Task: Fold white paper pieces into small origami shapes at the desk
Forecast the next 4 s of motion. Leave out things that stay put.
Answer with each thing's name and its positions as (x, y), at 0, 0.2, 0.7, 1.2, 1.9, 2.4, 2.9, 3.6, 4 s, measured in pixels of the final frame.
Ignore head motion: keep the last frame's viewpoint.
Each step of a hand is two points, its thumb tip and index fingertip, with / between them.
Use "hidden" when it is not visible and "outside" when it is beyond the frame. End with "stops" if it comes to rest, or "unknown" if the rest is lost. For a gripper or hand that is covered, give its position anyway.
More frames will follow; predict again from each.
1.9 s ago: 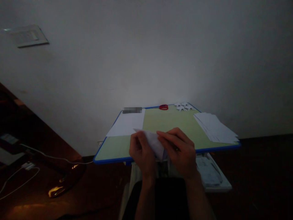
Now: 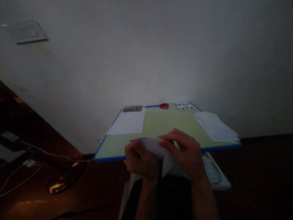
folded white paper: (157, 149) (156, 149) (163, 143) (164, 146) (160, 148) (167, 137) (177, 133) (175, 134) (172, 134)
left hand: (134, 141)/(140, 144) (132, 139)/(140, 144) (152, 130)/(155, 139) (160, 132)/(160, 142) (157, 131)/(159, 136) (161, 135)/(161, 142) (165, 140)/(165, 144) (162, 139)/(162, 145) (160, 135)/(160, 144)
right hand: (160, 142)/(159, 141) (160, 141)/(160, 145) (171, 133)/(170, 137) (166, 144)/(163, 123) (163, 140)/(156, 126) (174, 132)/(170, 118) (187, 127)/(188, 112) (185, 128)/(186, 114) (182, 128)/(181, 114)

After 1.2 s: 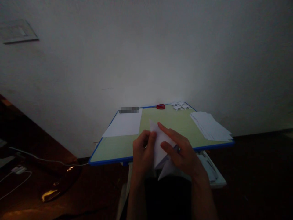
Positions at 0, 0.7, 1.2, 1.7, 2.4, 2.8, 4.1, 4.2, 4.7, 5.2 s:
folded white paper: (160, 147) (156, 148) (162, 138) (172, 134) (171, 134) (167, 135) (152, 147) (152, 147) (149, 154) (147, 149)
left hand: (155, 132)/(156, 142) (153, 132)/(155, 137) (157, 136)/(157, 143) (160, 140)/(161, 145) (158, 140)/(158, 145) (156, 136)/(155, 145) (145, 131)/(146, 140) (144, 132)/(146, 141) (143, 130)/(145, 137) (134, 129)/(139, 128)
right hand: (161, 145)/(158, 124) (159, 141)/(152, 127) (169, 132)/(165, 119) (181, 128)/(182, 113) (180, 128)/(180, 115) (177, 129)/(175, 115) (156, 141)/(149, 128) (155, 141)/(148, 128) (152, 145)/(144, 132) (157, 151)/(153, 132)

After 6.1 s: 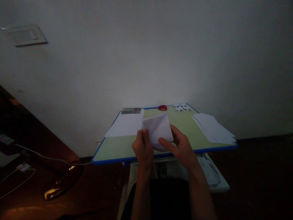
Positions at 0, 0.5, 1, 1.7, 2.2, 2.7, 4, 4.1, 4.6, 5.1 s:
folded white paper: (158, 130) (169, 136) (172, 136) (164, 133) (157, 132) (164, 127) (168, 133) (168, 133) (167, 134) (174, 145)
left hand: (145, 131)/(149, 136) (159, 140)/(157, 131) (164, 137)/(162, 135) (159, 133)/(159, 138) (154, 132)/(157, 135) (162, 138)/(161, 129) (160, 134)/(164, 136) (160, 134)/(163, 136) (159, 133)/(163, 138) (166, 138)/(166, 148)
right hand: (159, 139)/(160, 128) (167, 130)/(168, 130) (174, 128)/(173, 127) (171, 129)/(168, 124) (165, 135)/(159, 122) (168, 129)/(170, 119) (167, 132)/(172, 125) (167, 132)/(171, 125) (166, 132)/(171, 126) (181, 127)/(183, 133)

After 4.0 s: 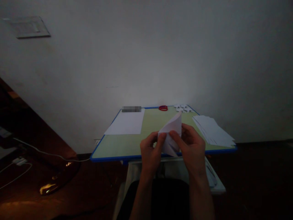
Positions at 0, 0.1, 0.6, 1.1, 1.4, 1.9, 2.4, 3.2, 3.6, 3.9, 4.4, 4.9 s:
folded white paper: (172, 133) (172, 133) (171, 135) (177, 146) (178, 147) (176, 146) (179, 147) (177, 147) (165, 133) (163, 132) (158, 129) (161, 130)
left hand: (164, 134)/(167, 136) (164, 134)/(167, 136) (163, 133)/(166, 138) (169, 138)/(169, 148) (170, 139)/(168, 149) (169, 137)/(167, 148) (172, 138)/(170, 150) (168, 137)/(168, 147) (155, 130)/(158, 134) (152, 130)/(156, 135) (149, 131)/(153, 134) (150, 130)/(153, 134)
right hand: (171, 132)/(175, 126) (171, 132)/(175, 126) (171, 133)/(175, 127) (186, 128)/(187, 134) (190, 128)/(193, 137) (191, 126)/(191, 131) (199, 125)/(194, 130) (195, 125)/(185, 130) (170, 133)/(171, 141) (170, 130)/(169, 138) (165, 133)/(169, 141) (172, 130)/(169, 141)

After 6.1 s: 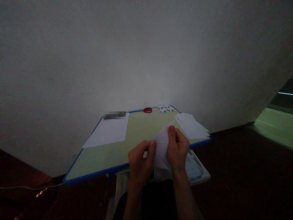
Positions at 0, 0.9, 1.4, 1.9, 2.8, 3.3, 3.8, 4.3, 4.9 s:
folded white paper: (162, 147) (166, 150) (159, 146) (166, 150) (152, 134) (150, 132) (144, 133) (143, 137) (143, 142)
left hand: (154, 142)/(156, 152) (159, 144)/(161, 150) (152, 142)/(155, 148) (161, 145)/(162, 151) (142, 137)/(143, 136) (152, 139)/(150, 141) (147, 136)/(147, 139) (146, 137)/(146, 140) (146, 140)/(145, 144)
right hand: (171, 127)/(169, 141) (176, 125)/(174, 128) (189, 125)/(173, 128) (178, 125)/(173, 140) (163, 130)/(157, 138) (159, 129)/(168, 123) (154, 134)/(155, 137) (151, 136)/(150, 138) (155, 143)/(149, 139)

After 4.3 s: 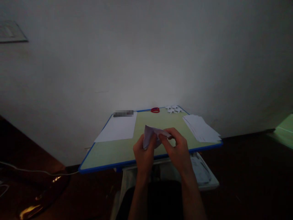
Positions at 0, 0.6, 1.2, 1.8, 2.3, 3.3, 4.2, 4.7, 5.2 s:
folded white paper: (153, 135) (153, 139) (157, 144) (156, 145) (153, 142) (154, 142) (154, 140) (153, 141) (152, 142)
left hand: (156, 135)/(155, 138) (155, 138)/(155, 142) (160, 146)/(158, 141) (160, 146)/(157, 142) (154, 141)/(152, 136) (156, 143)/(154, 136) (158, 142)/(154, 135) (156, 141)/(151, 134) (157, 142)/(150, 137)
right hand: (161, 135)/(160, 136) (166, 141)/(160, 137) (164, 140)/(164, 142) (164, 141)/(163, 142) (162, 142)/(161, 141) (165, 140)/(160, 137) (162, 140)/(160, 137) (162, 148)/(160, 134) (163, 143)/(161, 137)

